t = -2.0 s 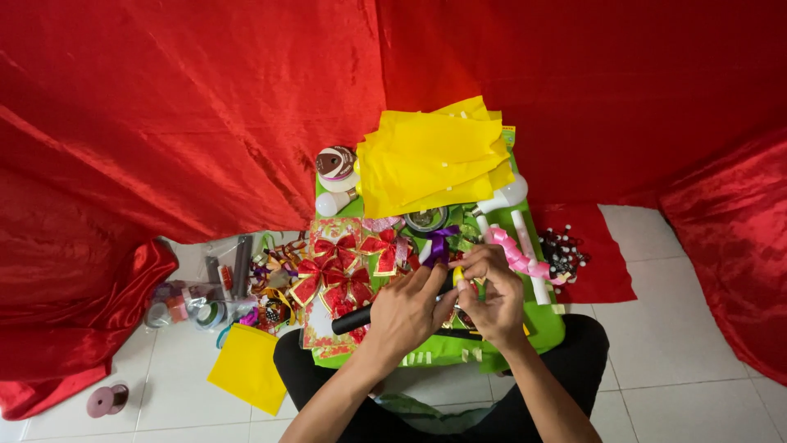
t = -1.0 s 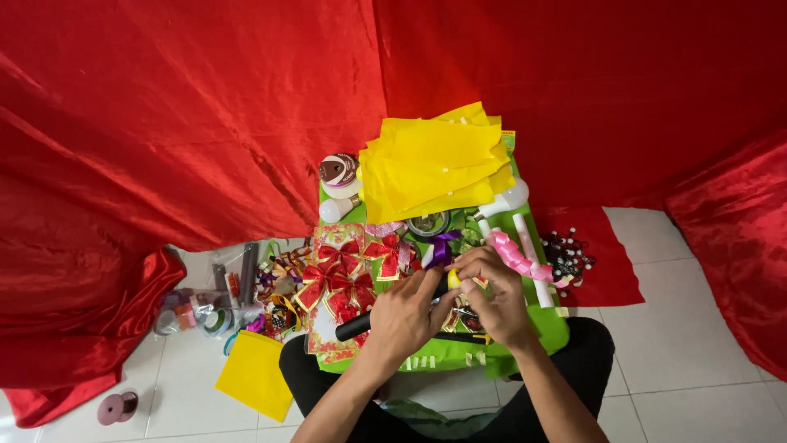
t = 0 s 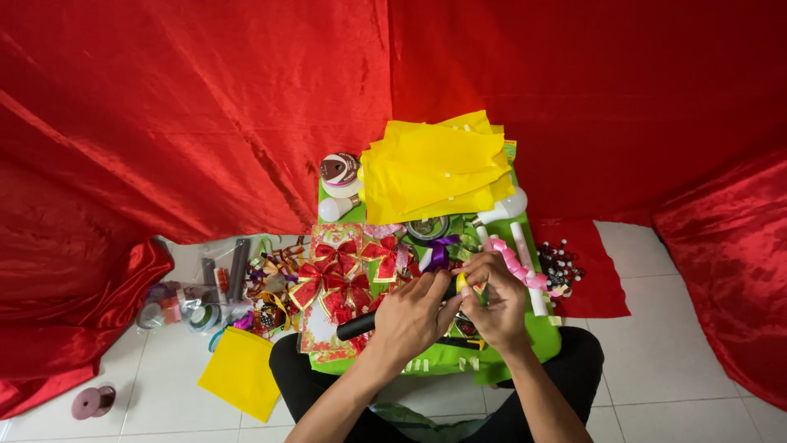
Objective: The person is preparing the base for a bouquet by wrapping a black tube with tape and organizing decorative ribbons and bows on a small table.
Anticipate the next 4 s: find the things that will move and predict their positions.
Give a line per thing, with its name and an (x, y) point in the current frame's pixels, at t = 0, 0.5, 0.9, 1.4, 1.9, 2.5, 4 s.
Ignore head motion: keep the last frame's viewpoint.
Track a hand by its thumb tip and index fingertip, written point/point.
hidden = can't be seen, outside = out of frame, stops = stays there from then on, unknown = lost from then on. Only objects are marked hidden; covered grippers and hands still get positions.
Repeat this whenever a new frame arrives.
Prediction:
black tube with yellow tip: (402, 308) (402, 308) (404, 309) (419, 309) (424, 343) stops
left hand: (459, 294)/(447, 276) (458, 293)/(443, 282) (459, 296)/(447, 280) (443, 294)/(444, 299) (432, 292)/(459, 285) (441, 320)/(437, 299) (438, 324)/(438, 304)
right hand: (460, 284)/(466, 293) (459, 287)/(463, 292) (459, 281)/(467, 293) (455, 299)/(461, 275) (449, 304)/(456, 294) (445, 309)/(456, 304) (448, 313)/(454, 315)

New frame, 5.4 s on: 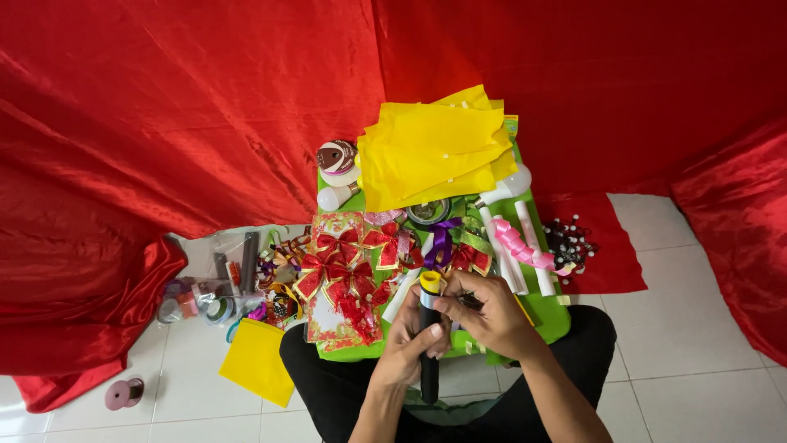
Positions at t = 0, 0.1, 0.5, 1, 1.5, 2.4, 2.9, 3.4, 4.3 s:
black tube with yellow tip: (430, 338) (429, 338) (429, 335) (429, 334) (432, 325) (431, 331) (431, 318) (428, 321) (434, 312)
silver-grey ribbon: (429, 300) (428, 301) (429, 303) (430, 299) (431, 294) (431, 293) (432, 284) stops
left hand: (443, 327)/(438, 292) (436, 323)/(440, 283) (427, 319)/(435, 288) (430, 318)/(435, 292) (424, 304)/(440, 288) (428, 311)/(435, 295) (426, 298)/(443, 290) (422, 288)/(442, 278) (430, 293)/(442, 285)

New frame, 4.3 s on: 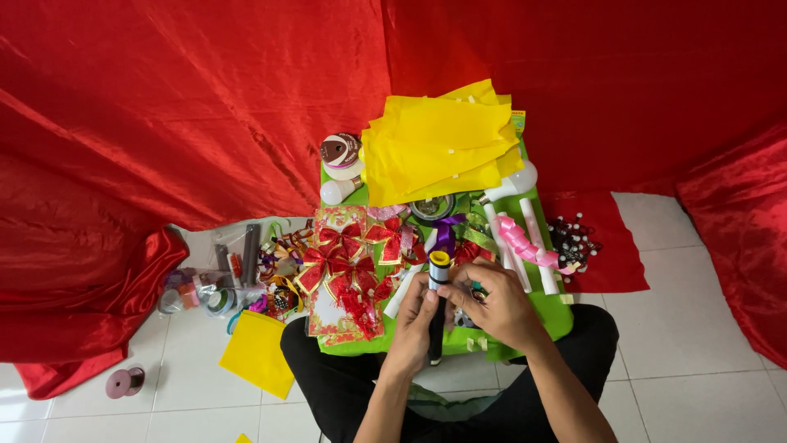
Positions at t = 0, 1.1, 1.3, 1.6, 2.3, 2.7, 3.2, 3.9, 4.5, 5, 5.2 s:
black tube with yellow tip: (437, 309) (410, 287) (401, 281) (405, 278) (417, 279) (420, 284) (425, 277) (514, 250) (574, 265) (534, 260) (491, 256)
silver-grey ribbon: (438, 278) (414, 258) (404, 248) (407, 245) (423, 247) (428, 251) (434, 252) (533, 238) (593, 260) (552, 249) (507, 244)
left hand: (433, 290)/(446, 282) (400, 270)/(418, 255) (401, 262)/(408, 251) (405, 259)/(406, 251) (422, 259)/(428, 256) (425, 266)/(431, 266) (428, 273)/(431, 258) (519, 257)/(525, 237) (566, 259)/(584, 256) (531, 255)/(547, 245) (491, 257)/(504, 238)
right hand: (442, 297)/(453, 293) (424, 270)/(433, 276) (413, 258)/(423, 263) (417, 256)/(427, 260) (430, 257)/(436, 262) (425, 265)/(436, 261) (432, 263)/(443, 269) (532, 252)/(534, 244) (584, 277)/(589, 268) (547, 268)/(547, 260) (497, 257)/(509, 270)

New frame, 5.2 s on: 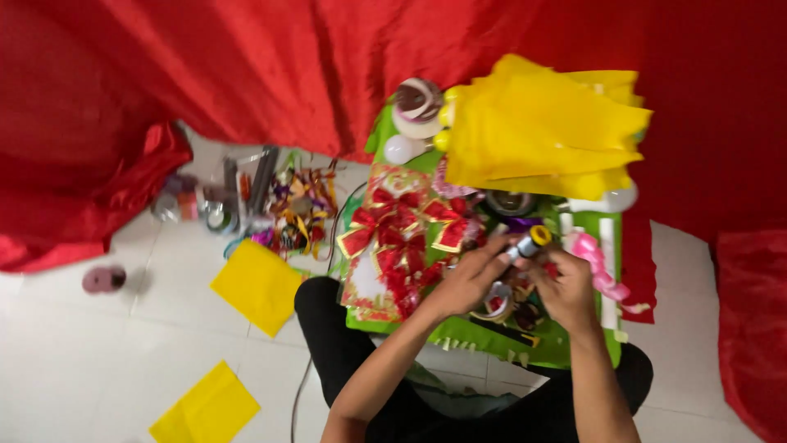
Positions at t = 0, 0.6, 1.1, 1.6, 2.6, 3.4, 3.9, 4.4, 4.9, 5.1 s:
black tube with yellow tip: (507, 260) (448, 272) (435, 273) (438, 262) (414, 282) (410, 287) stops
silver-grey ribbon: (524, 249) (462, 242) (455, 245) (447, 249) (469, 261) stops
left hand: (507, 261)/(521, 243) (468, 263)/(462, 244) (448, 255)/(451, 239) (459, 272)/(444, 248) (468, 272)/(458, 251) (466, 277)/(451, 265) stops
right hand: (513, 262)/(524, 275) (475, 252)/(472, 252) (476, 252)/(469, 254) (453, 261)/(467, 239) (474, 261)/(473, 246) (476, 264)/(473, 261) stops

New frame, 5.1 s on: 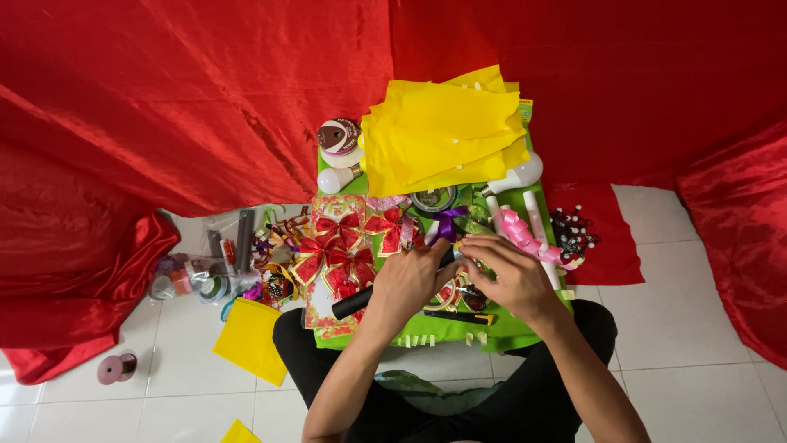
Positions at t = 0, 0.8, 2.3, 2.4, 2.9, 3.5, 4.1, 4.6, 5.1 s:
silver-grey ribbon: (457, 255) (459, 257) (441, 251) (440, 251) (441, 250) (439, 252) (430, 230) stops
left hand: (456, 266)/(440, 253) (457, 265)/(442, 254) (455, 269)/(445, 251) (456, 268)/(445, 249) (452, 269)/(445, 249) (449, 275)/(441, 255) (440, 257)/(424, 241) stops
right hand: (467, 258)/(461, 253) (468, 250)/(466, 249) (480, 253)/(476, 252) (479, 258)/(472, 250) (477, 262)/(471, 261) (491, 255)/(488, 255) (447, 341)/(443, 337) (447, 338)/(444, 331) (444, 347)/(444, 323)

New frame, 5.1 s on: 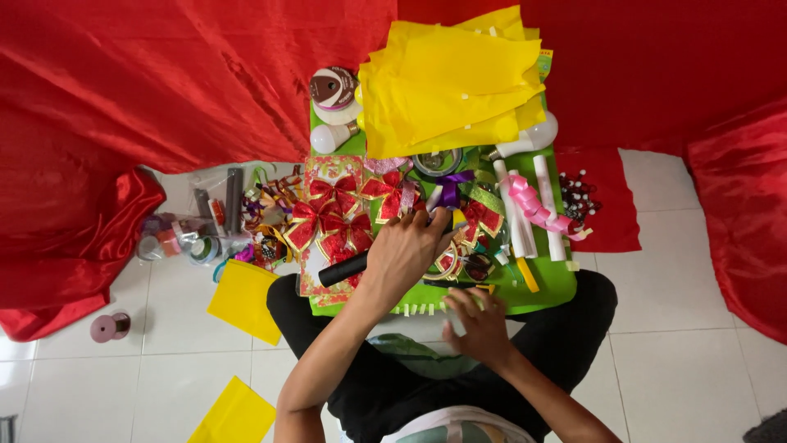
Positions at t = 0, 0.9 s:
silver-grey ribbon: (434, 199) (468, 211)
right hand: (445, 319)/(447, 296) (458, 225)/(463, 211)

